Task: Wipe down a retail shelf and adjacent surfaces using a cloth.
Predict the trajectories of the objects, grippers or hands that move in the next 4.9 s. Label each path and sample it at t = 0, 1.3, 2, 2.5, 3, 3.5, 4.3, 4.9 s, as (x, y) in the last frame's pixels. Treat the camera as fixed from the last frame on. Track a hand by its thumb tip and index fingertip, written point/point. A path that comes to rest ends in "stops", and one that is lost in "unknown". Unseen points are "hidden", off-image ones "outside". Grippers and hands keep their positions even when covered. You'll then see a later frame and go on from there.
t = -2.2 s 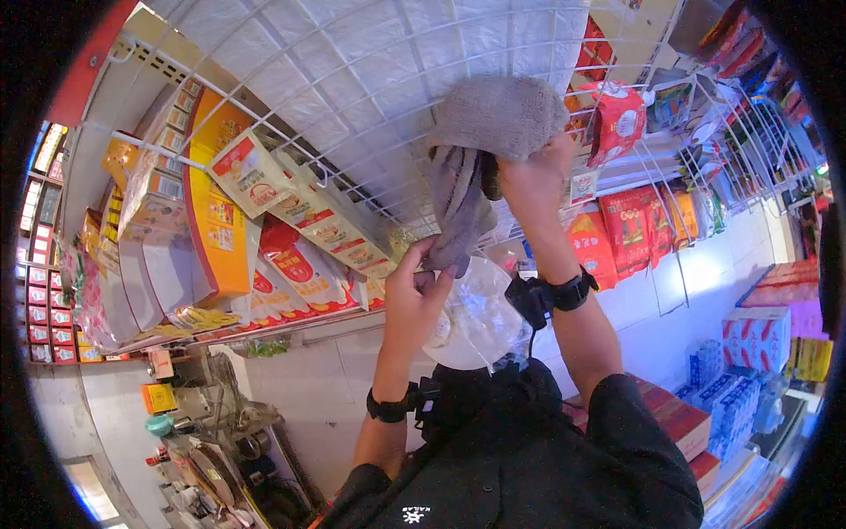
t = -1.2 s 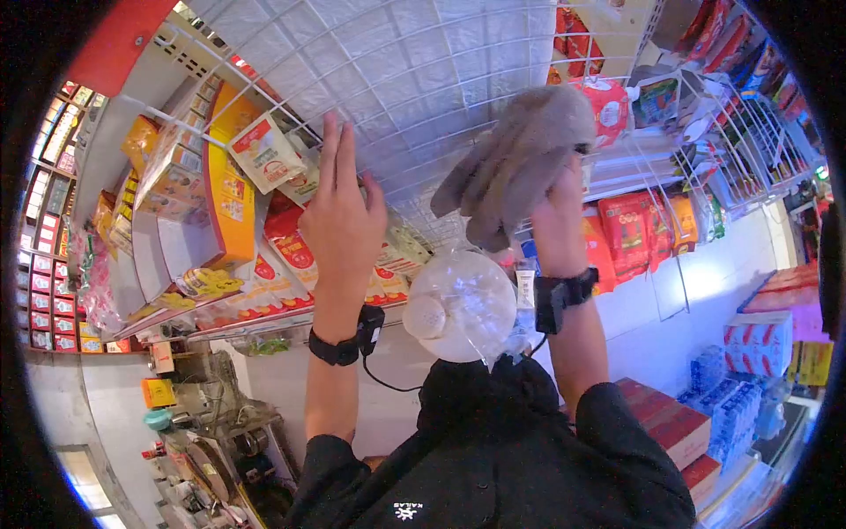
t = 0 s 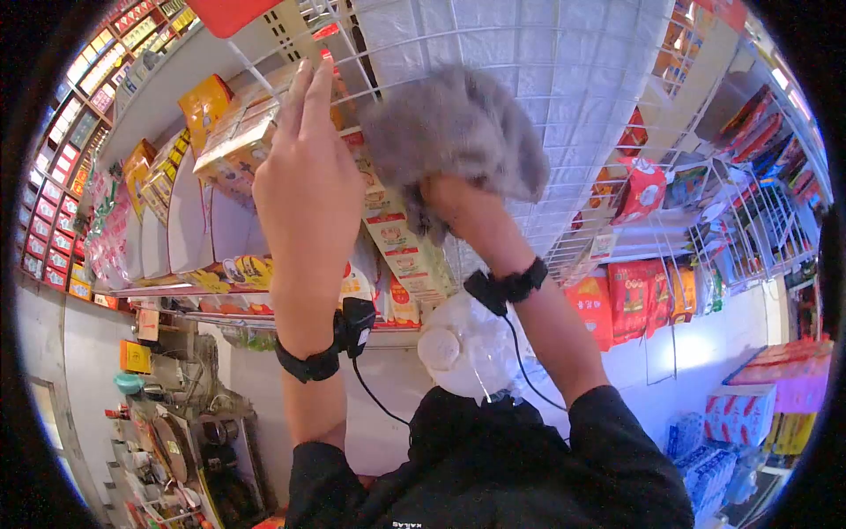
gray cleaning cloth: (453, 136) (444, 133) (452, 174) (455, 79) (437, 75) (413, 129) (579, 142) (497, 74)
left hand: (326, 125)/(327, 61) (309, 139)/(325, 67) (312, 136)/(320, 68) (312, 91)/(313, 63) (294, 99)/(312, 71) (312, 90)/(317, 74) (315, 77)/(324, 68) (318, 77)/(322, 67)
right hand: (408, 150)/(406, 109) (396, 165)/(405, 110) (396, 192)/(394, 135) (405, 93)/(404, 33) (435, 57)/outside (415, 85)/(386, 32) (557, 108)/(551, 66) (504, 54)/(490, 11)

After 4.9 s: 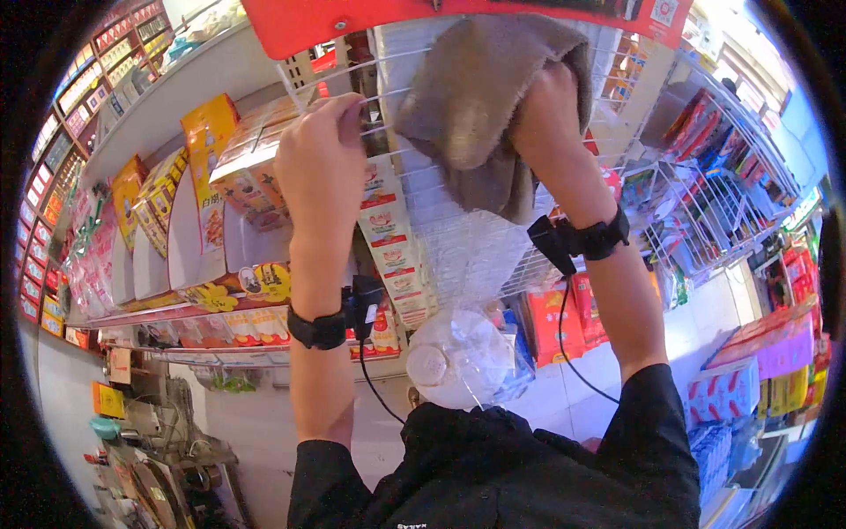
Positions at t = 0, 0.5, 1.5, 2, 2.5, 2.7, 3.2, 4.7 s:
gray cleaning cloth: (486, 108) (523, 112) (528, 129) (491, 134) (494, 143) (450, 141) (475, 146) (522, 157)
right hand: (491, 93)/(484, 59) (550, 84)/(542, 70) (544, 115)/(537, 89) (509, 106)/(504, 100) (500, 124)/(487, 106) (466, 115)/(463, 109) (491, 125)/(488, 116) (544, 129)/(540, 117)

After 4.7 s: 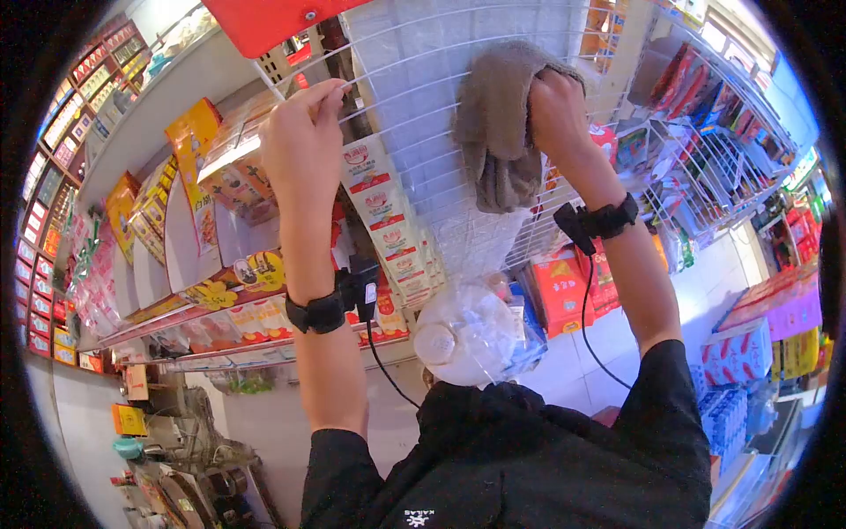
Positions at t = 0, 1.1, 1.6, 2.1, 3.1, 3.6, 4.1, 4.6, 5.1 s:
gray cleaning cloth: (505, 122) (497, 142) (476, 155) (448, 164) (443, 180) (497, 177) (454, 186) (475, 172) (570, 250)
left hand: (339, 86)/(336, 80) (338, 85)/(336, 81) (338, 89)/(335, 82) (337, 87)/(338, 82) (333, 91)/(332, 82) (343, 88)/(339, 84) (341, 88)/(337, 80) (362, 99)/(350, 82) (434, 152)/(422, 131)
right hand: (524, 91)/(519, 80) (513, 116)/(509, 105) (511, 120)/(502, 111) (462, 142)/(453, 131) (437, 167)/(433, 158) (518, 154)/(510, 133) (460, 176)/(455, 172) (494, 145)/(491, 137) (591, 270)/(589, 253)

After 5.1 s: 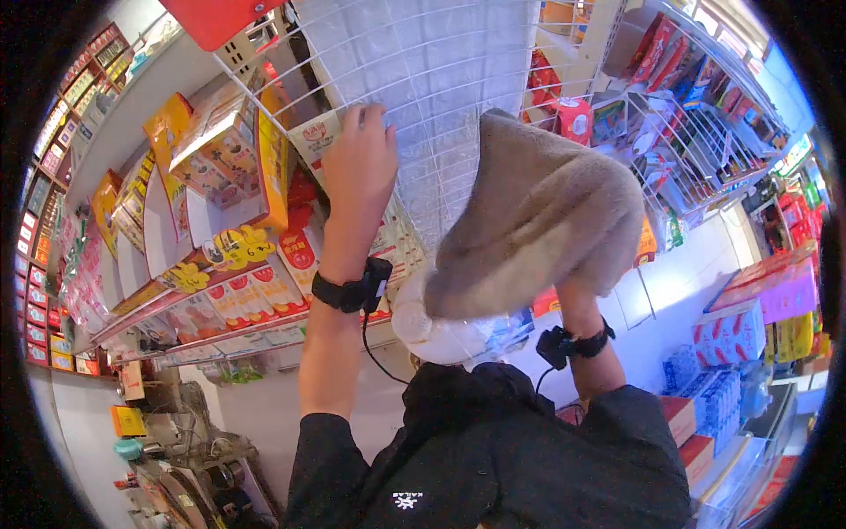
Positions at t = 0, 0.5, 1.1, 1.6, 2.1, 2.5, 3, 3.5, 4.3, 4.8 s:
gray cleaning cloth: (535, 218) (648, 221) (449, 155) (448, 162) (470, 221) (389, 190) (417, 193) (444, 176) (397, 230) (424, 191)
left hand: (390, 125)/(378, 105) (390, 120)/(379, 112) (363, 127)/(363, 119) (351, 128)/(355, 115) (346, 132)/(353, 115) (347, 135)/(358, 122) stops
right hand: (558, 237)/(557, 220) (635, 217)/(632, 202) (458, 100)/(439, 86) (467, 99)/(453, 72) (470, 184)/(473, 156) (386, 155)/(373, 133) (441, 146)/(427, 124) (458, 131)/(439, 108) (377, 177)/(360, 157) (429, 162)/(412, 136)

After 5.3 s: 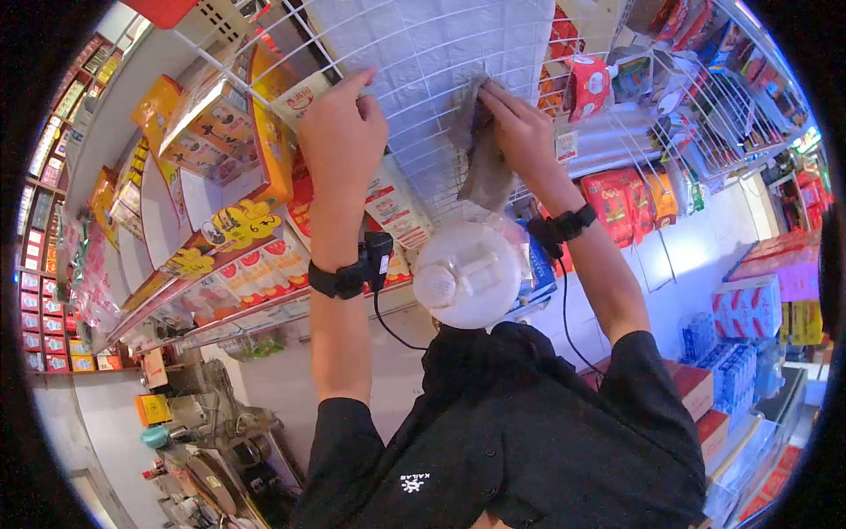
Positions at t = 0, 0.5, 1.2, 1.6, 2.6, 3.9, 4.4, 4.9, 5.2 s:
gray cleaning cloth: (481, 145) (483, 165) (458, 174) (451, 175) (569, 211) (446, 164) (444, 167) (428, 187) (457, 184)
left hand: (360, 95)/(369, 71) (365, 92)/(369, 64) (362, 99)/(364, 73) (363, 94)/(372, 64) (365, 101)/(364, 70) (374, 105)/(369, 69) (380, 102)/(373, 69) (376, 106)/(370, 73) (380, 100)/(382, 71)
right hand: (497, 109)/(479, 86) (489, 118)/(470, 94) (465, 133)/(450, 108) (387, 157)/(381, 145) (596, 176)/(595, 148) (455, 140)/(437, 124) (463, 149)/(443, 128) (435, 159)/(417, 141) (461, 150)/(438, 132)

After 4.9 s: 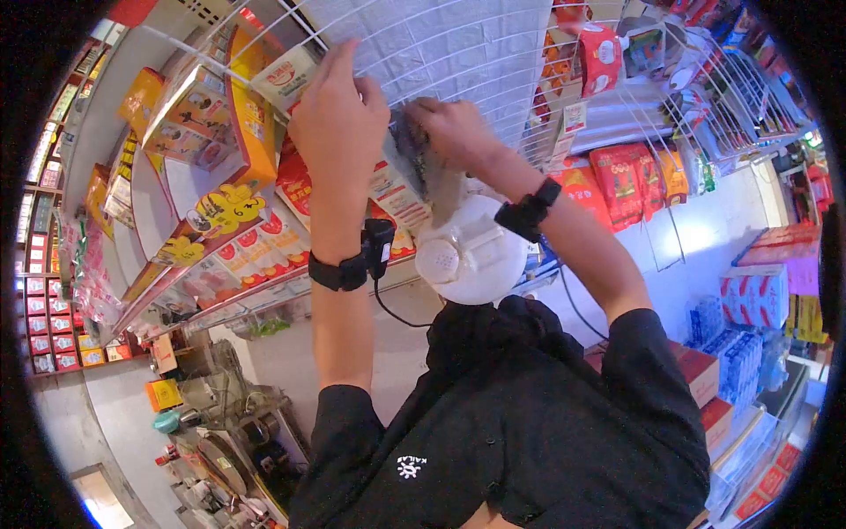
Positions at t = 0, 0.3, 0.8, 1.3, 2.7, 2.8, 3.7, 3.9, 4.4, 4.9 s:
gray cleaning cloth: (426, 159) (456, 156) (423, 161) (472, 156) (460, 160) (469, 164) (437, 169) (467, 164) (481, 155) (475, 159)
right hand: (432, 129)/(412, 111) (459, 120)/(434, 101) (424, 140)/(408, 120) (493, 127)/(472, 103) (468, 134)/(450, 114) (475, 136)/(454, 117) (444, 150)/(423, 130) (482, 141)/(461, 121) (496, 120)/(498, 106) (488, 138)/(484, 120)

